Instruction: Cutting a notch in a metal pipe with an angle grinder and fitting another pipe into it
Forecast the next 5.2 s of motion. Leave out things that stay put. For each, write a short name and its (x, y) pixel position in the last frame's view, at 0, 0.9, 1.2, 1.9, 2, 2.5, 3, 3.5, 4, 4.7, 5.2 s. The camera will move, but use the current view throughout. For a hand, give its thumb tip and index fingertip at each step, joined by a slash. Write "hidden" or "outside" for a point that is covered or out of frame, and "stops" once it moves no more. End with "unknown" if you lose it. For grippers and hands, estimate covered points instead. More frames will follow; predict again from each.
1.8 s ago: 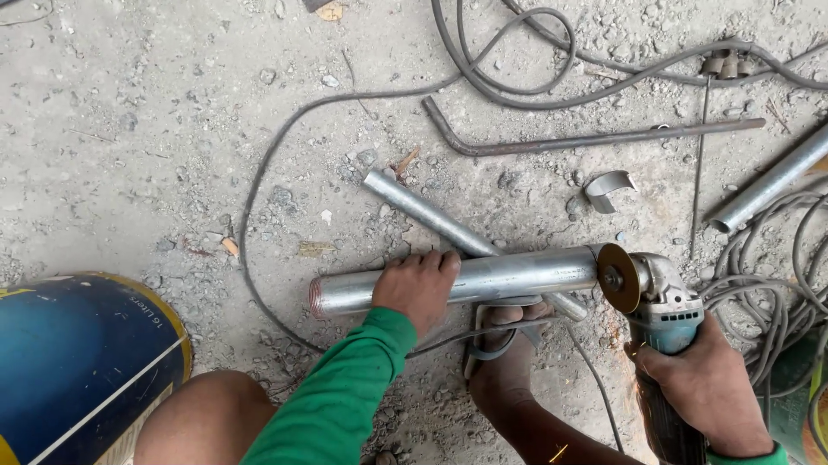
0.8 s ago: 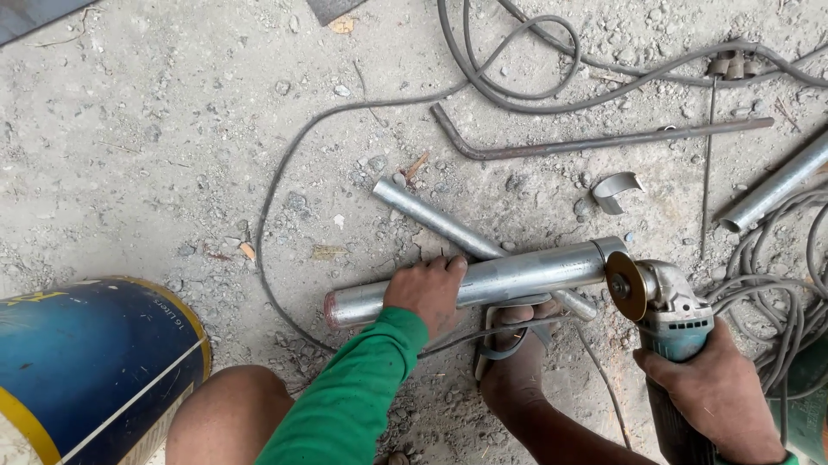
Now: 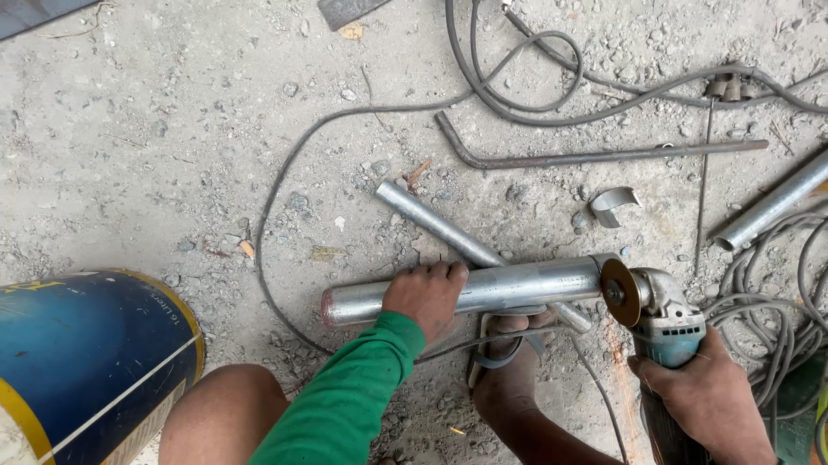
teal angle grinder: (669, 342) (670, 352) (666, 354) (666, 357) (665, 357) (666, 359) (665, 345) (669, 355) stops
left hand: (462, 311)/(454, 271) (448, 290)/(458, 265) (450, 312)/(458, 269) (451, 284)/(459, 261) (451, 285)/(459, 262) (455, 311)/(456, 268) (458, 314)/(457, 269) stops
right hand: (633, 361)/(680, 347) (627, 369)/(675, 355) (626, 372)/(674, 359) (626, 372)/(673, 363) (625, 372)/(671, 362) (626, 377)/(672, 359) (627, 365)/(672, 349) (630, 374)/(679, 354) (629, 381)/(677, 360) (625, 379)/(668, 358) (626, 379)/(669, 357)

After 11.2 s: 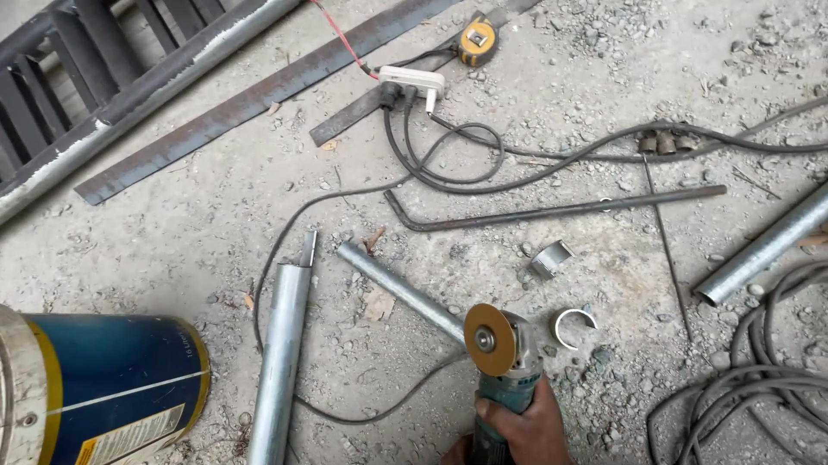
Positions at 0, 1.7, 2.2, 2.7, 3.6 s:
teal angle grinder: (506, 385) hidden hidden (336, 387) (332, 381)
narrow galvanized steel pipe: (430, 310) hidden hidden (450, 328) (426, 335)

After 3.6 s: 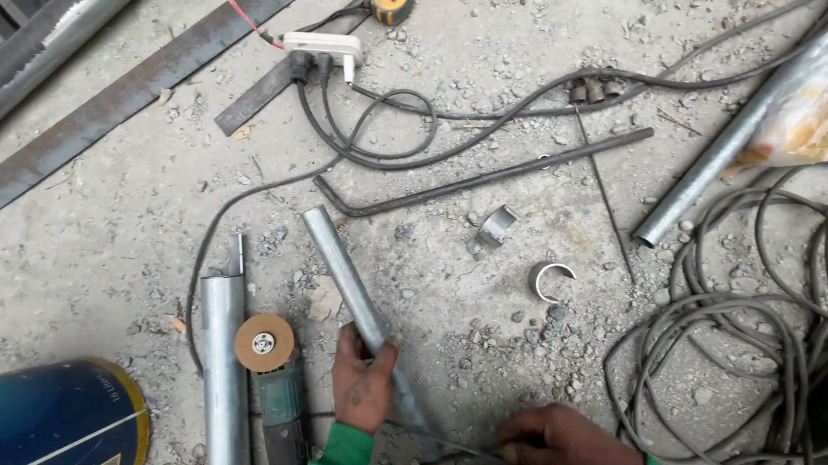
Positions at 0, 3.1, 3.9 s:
wide galvanized steel pipe: (224, 375) (171, 423) (176, 429)
narrow galvanized steel pipe: (366, 323) (764, 157) (785, 225)
left hand: (393, 341)/(381, 336) outside/(162, 391) outside/(163, 390)
right hand: (513, 428)/(513, 433) (637, 312)/(706, 278) (647, 320)/(715, 282)

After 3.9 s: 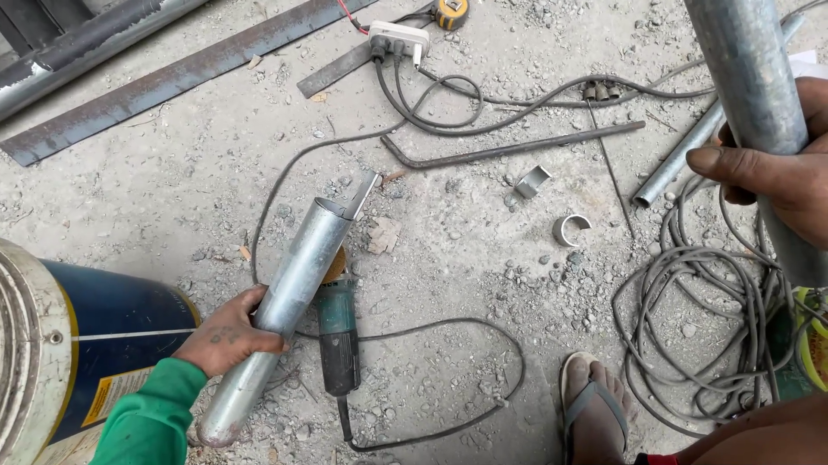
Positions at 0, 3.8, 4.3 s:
wide galvanized steel pipe: (278, 319) (340, 233) (391, 227)
narrow galvanized steel pipe: (759, 103) hidden (522, 49)
left hand: (287, 346)/(266, 288) (331, 304)/(288, 259) (407, 316)/(358, 262)

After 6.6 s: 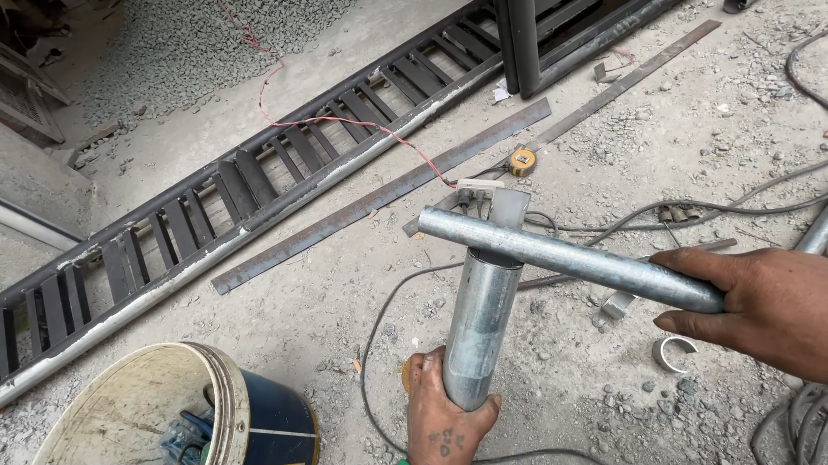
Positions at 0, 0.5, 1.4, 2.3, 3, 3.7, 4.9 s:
wide galvanized steel pipe: (480, 332) (481, 332) (465, 327) (475, 331) (462, 324) (458, 337) (455, 346)
narrow galvanized steel pipe: (573, 260) (575, 259) (587, 213) (598, 207) (634, 164) (631, 164) (634, 171)
left hand: (499, 399)/(449, 352) (501, 399)/(451, 354) (495, 395)/(446, 349) (489, 400)/(454, 348) (467, 388)/(438, 338) (449, 414)/(448, 343) (432, 413)/(440, 345)
right hand: (663, 321)/(656, 261) (665, 323)/(662, 268) (671, 293)/(680, 234) (675, 290)/(685, 234) (688, 262)/(703, 218) (682, 260)/(701, 212) (689, 266)/(707, 210)

